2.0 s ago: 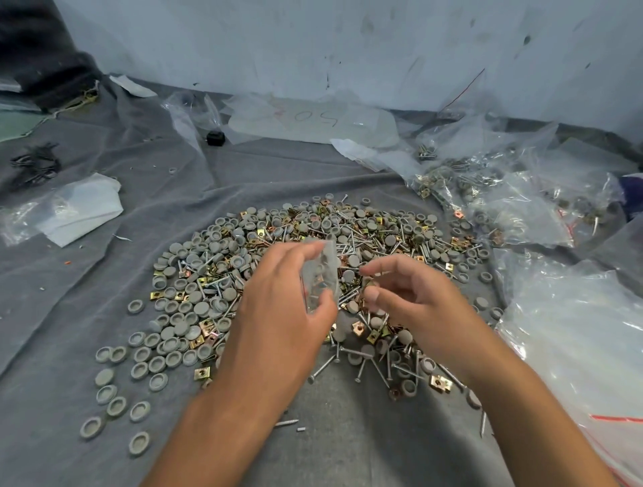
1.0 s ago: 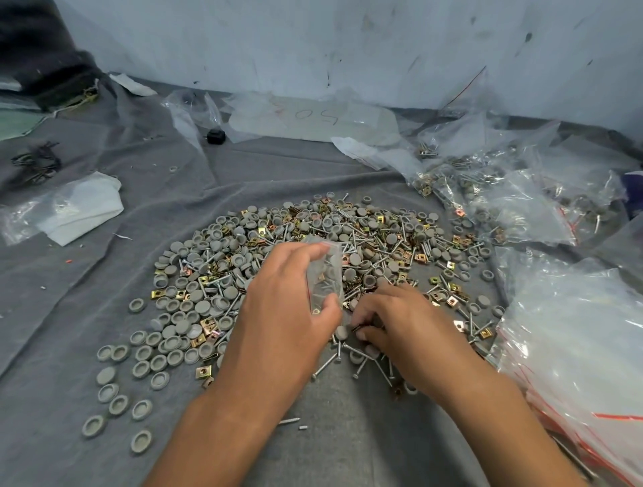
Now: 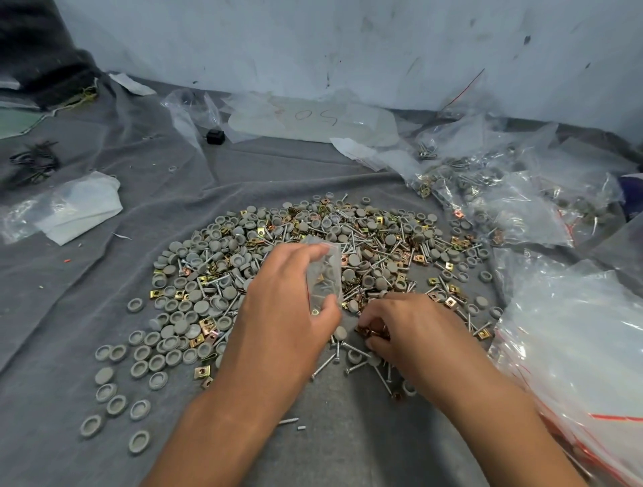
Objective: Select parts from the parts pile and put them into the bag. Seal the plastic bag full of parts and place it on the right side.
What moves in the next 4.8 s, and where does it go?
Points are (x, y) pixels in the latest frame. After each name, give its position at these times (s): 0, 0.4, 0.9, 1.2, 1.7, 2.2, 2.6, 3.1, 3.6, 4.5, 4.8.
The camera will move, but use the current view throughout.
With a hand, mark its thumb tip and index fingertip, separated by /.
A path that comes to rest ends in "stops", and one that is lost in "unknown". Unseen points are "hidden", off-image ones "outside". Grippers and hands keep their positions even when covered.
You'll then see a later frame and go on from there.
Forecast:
clear zip bag of hardware parts: (323, 276) (323, 275) (323, 278) (274, 238) (298, 260) (327, 276) (325, 278) (357, 324) (354, 331) (360, 330) (368, 319)
left hand: (337, 294)/(333, 245) (335, 294)/(332, 244) (342, 295)/(336, 244) (302, 255)/(283, 201) (311, 275)/(303, 225) (336, 299)/(336, 247) (349, 286)/(340, 241) (356, 286)/(345, 244) (362, 288)/(348, 247) (368, 290)/(336, 251) (343, 288)/(323, 247)
right hand: (360, 330)/(353, 313) (367, 277)/(360, 275) (339, 281)/(338, 270) (342, 312)/(335, 305) (323, 321)/(322, 324) (351, 272)/(346, 247) (353, 269)/(346, 257) (373, 261)/(367, 256) (379, 272)/(375, 281) (367, 280)/(365, 286) (387, 266)/(383, 279)

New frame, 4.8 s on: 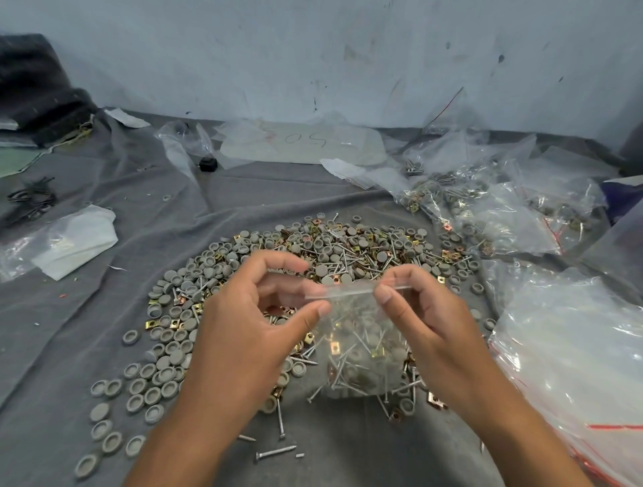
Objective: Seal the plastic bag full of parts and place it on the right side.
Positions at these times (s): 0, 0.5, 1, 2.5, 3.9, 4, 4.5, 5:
clear zip bag of hardware parts: (358, 341) (360, 343) (357, 349) (361, 348) (353, 355) (356, 353) (365, 352) (365, 348)
left hand: (332, 312)/(310, 273) (329, 302)/(308, 263) (339, 305)/(316, 282) (339, 301)/(302, 288) (353, 309)/(331, 300) (354, 307)/(332, 295) (336, 305)/(289, 294) (345, 313)/(293, 305)
right hand: (374, 288)/(371, 301) (367, 295)/(382, 272) (363, 296)/(378, 275) (370, 300)/(393, 273) (368, 314)/(382, 266) (367, 314)/(381, 266) (391, 306)/(430, 279) (371, 314)/(366, 290)

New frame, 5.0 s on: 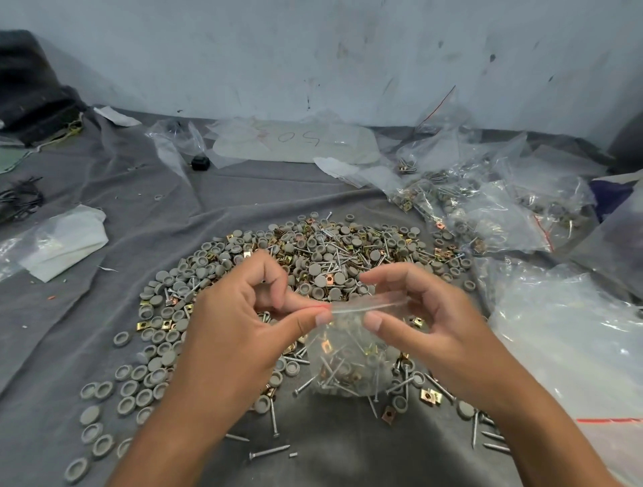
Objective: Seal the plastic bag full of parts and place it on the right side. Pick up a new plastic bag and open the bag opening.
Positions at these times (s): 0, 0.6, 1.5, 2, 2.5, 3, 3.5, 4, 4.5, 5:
clear zip bag of hardware parts: (354, 346) (351, 317) (512, 229) stops
clear zip bag with red strip: hidden hidden hidden hidden (439, 329) (285, 292) (319, 302) (315, 302) (309, 292) (309, 300)
left hand: (336, 312)/(284, 304) (309, 283)/(257, 282) (300, 268)/(287, 247) (325, 280)/(312, 257) (372, 291)/(362, 272) (206, 248)/(209, 250) (369, 336)/(343, 315) (274, 289)/(289, 286) (321, 320)/(324, 284) (331, 342)/(328, 287)
right hand: (363, 313)/(357, 289) (340, 291)/(347, 295) (534, 273)/(544, 271) (537, 390)/(544, 359) (431, 302)/(389, 282) (338, 350)/(333, 320) (352, 299)/(352, 288) (342, 323)/(357, 311) (338, 357)/(336, 350) (367, 310)/(352, 309)

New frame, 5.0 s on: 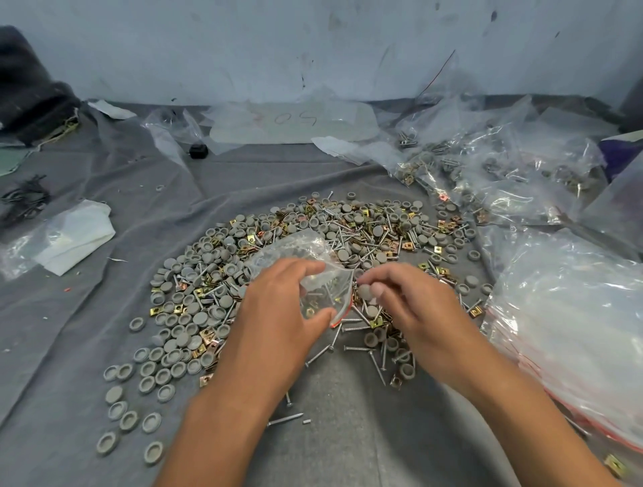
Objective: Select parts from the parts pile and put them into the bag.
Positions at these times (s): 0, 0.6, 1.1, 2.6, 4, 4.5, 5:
clear zip bag with red strip: (313, 276) (320, 275) (322, 277) (318, 273) (301, 258) (319, 279) (323, 277)
left hand: (337, 315)/(331, 263) (341, 312)/(333, 258) (342, 313)/(334, 258) (341, 307)/(328, 251) (311, 275)/(298, 227) (338, 306)/(327, 249) (332, 301)/(321, 242)
right hand: (371, 283)/(356, 283) (366, 348)/(359, 329) (360, 332)/(345, 325) (376, 281)/(376, 280) (345, 323)/(340, 318) (343, 274)/(339, 266) (351, 341)/(351, 325)

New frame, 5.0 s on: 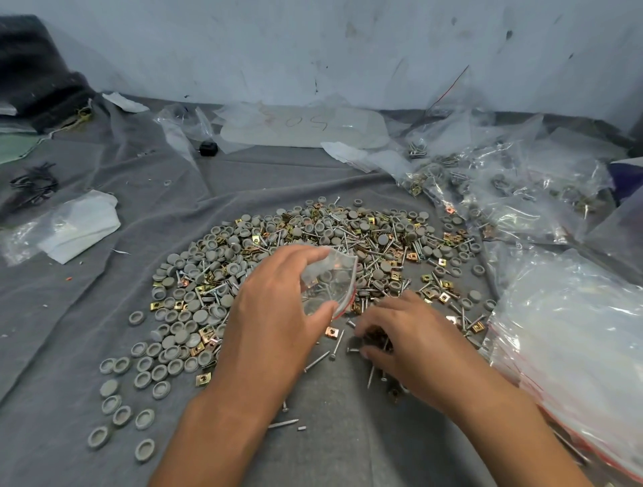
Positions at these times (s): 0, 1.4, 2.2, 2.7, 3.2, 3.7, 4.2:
clear zip bag with red strip: (328, 283) (316, 275) (325, 281) (255, 217) (298, 262) (296, 261) (306, 267)
left hand: (335, 307)/(328, 247) (331, 302)/(316, 243) (343, 309)/(329, 249) (272, 235)/(235, 182) (303, 283)/(297, 231) (306, 278)/(295, 228) (313, 285)/(304, 237)
right hand: (351, 349)/(352, 333) (312, 369)/(308, 352) (348, 262)/(343, 239) (332, 321)/(333, 312) (326, 324)/(326, 310) (330, 323)/(325, 303) (344, 332)/(338, 315)

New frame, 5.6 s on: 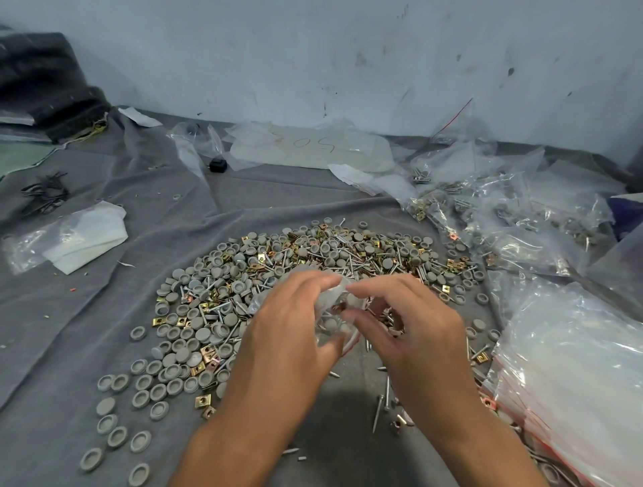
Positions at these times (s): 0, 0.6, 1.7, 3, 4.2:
clear zip bag with red strip: (330, 309) (331, 309) (324, 299) (307, 285) (307, 285)
left hand: (350, 338)/(344, 278) (347, 333)/(341, 275) (333, 324)/(324, 264) (322, 311)/(306, 252) (318, 311)/(306, 253)
right hand: (342, 310)/(350, 292) (340, 317)/(349, 293) (347, 330)/(339, 316) (322, 357)/(330, 341) (311, 347)/(318, 326)

